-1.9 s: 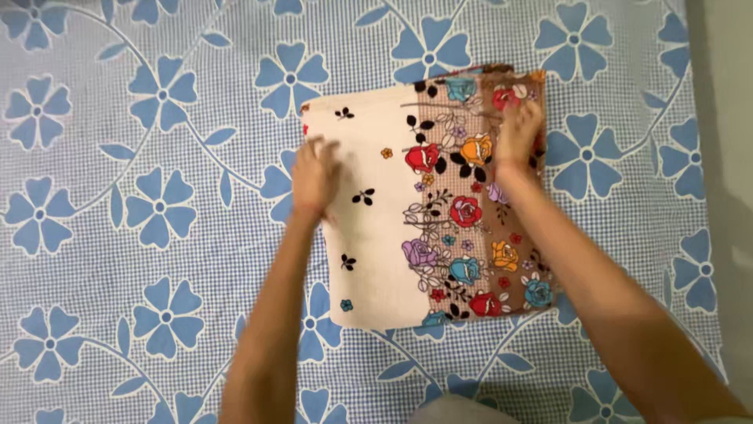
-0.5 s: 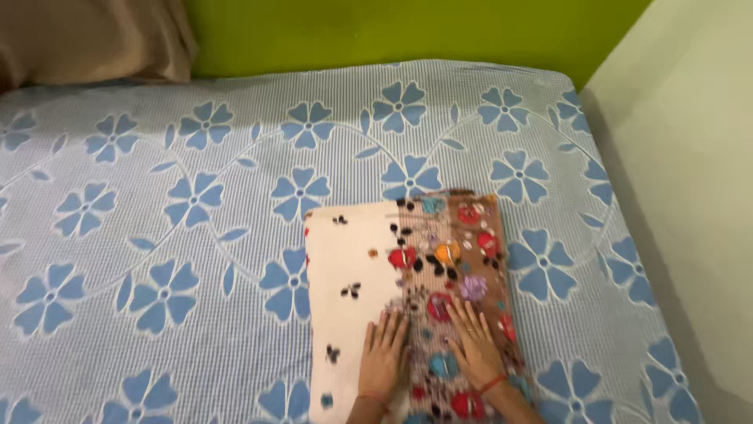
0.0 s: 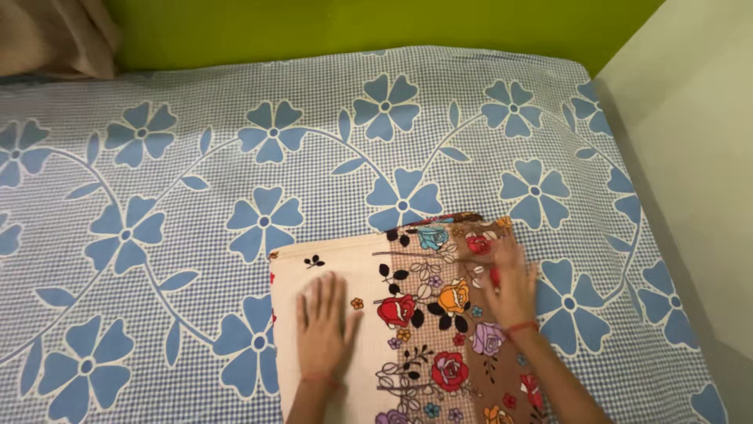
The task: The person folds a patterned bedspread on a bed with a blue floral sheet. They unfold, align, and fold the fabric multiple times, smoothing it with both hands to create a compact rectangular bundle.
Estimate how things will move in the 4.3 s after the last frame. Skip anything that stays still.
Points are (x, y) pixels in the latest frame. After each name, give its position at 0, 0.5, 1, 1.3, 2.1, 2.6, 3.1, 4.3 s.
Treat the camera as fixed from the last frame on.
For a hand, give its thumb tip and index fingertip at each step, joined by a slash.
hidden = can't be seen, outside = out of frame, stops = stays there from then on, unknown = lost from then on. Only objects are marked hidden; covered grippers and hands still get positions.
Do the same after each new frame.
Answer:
folded cream and brown floral bedspread: (409, 353) (409, 346) (414, 328) (396, 292) (424, 234) (418, 229) (415, 221) (408, 230)
left hand: (359, 310)/(338, 276) (410, 246)/(409, 220) (485, 228)/(485, 193) (475, 205)/(471, 199) (464, 191)/(466, 185) (466, 189)/(474, 177) (460, 200)/(470, 188) (459, 218)/(459, 195)
right hand: (482, 276)/(500, 249) (484, 248)/(489, 224) (498, 225)/(500, 219) (487, 221)/(481, 220) (481, 208)/(469, 207) (486, 206)/(479, 204) (499, 202)/(485, 203) (472, 222)/(471, 214)

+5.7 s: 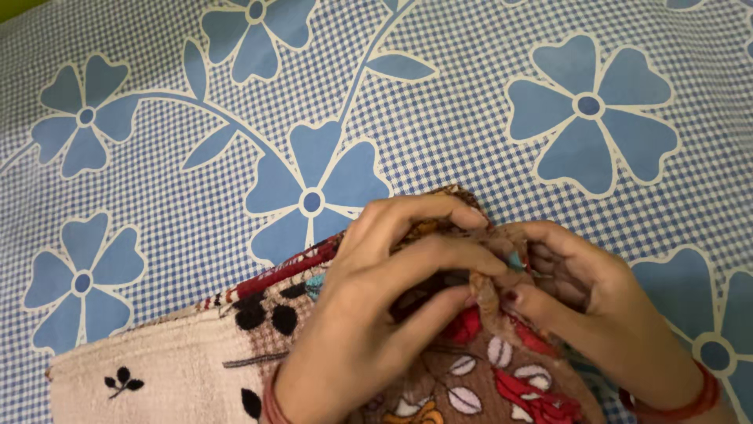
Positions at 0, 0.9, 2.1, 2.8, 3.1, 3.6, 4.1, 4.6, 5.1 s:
folded cream and brown floral bedspread: (341, 371) (345, 389) (343, 385) (341, 369) (348, 368) (344, 369) stops
left hand: (469, 308)/(485, 274) (461, 273)/(467, 251) (474, 296)/(497, 257) (472, 276)/(485, 236) (482, 312)/(496, 274) (456, 287)/(474, 258) (459, 273)/(465, 239) (491, 320)/(512, 290) (492, 285)/(508, 242)
right hand: (516, 294)/(498, 240) (513, 276)/(504, 254) (526, 243)/(502, 234) (530, 268)/(508, 244) (524, 268)/(508, 247) (520, 263)/(494, 245) (527, 268)/(531, 245) (530, 279)/(512, 269) (546, 276)/(523, 247)

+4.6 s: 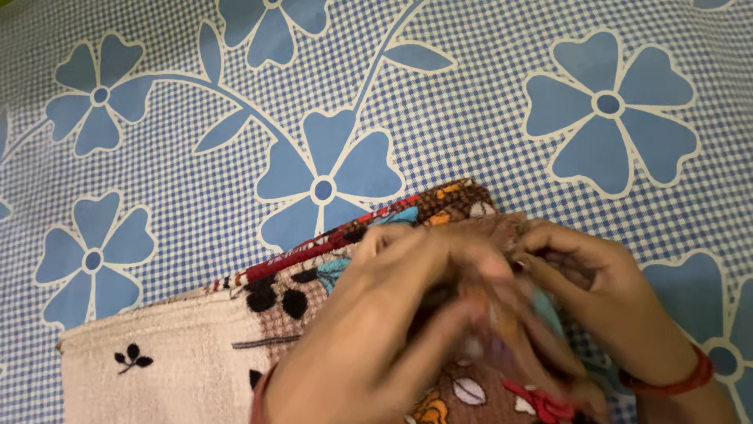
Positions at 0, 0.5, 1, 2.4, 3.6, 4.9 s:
folded cream and brown floral bedspread: (341, 359) (339, 362) (341, 365) (345, 372) (351, 377) (485, 375)
left hand: (486, 306)/(507, 277) (487, 273)/(501, 229) (477, 271)/(480, 246) (458, 291)/(480, 239) (495, 238)/(503, 199) outside
right hand: (528, 268)/(509, 258) (543, 265)/(520, 236) (534, 283)/(525, 249) (534, 268)/(522, 230) (519, 267)/(525, 190) (712, 143)/(694, 120)

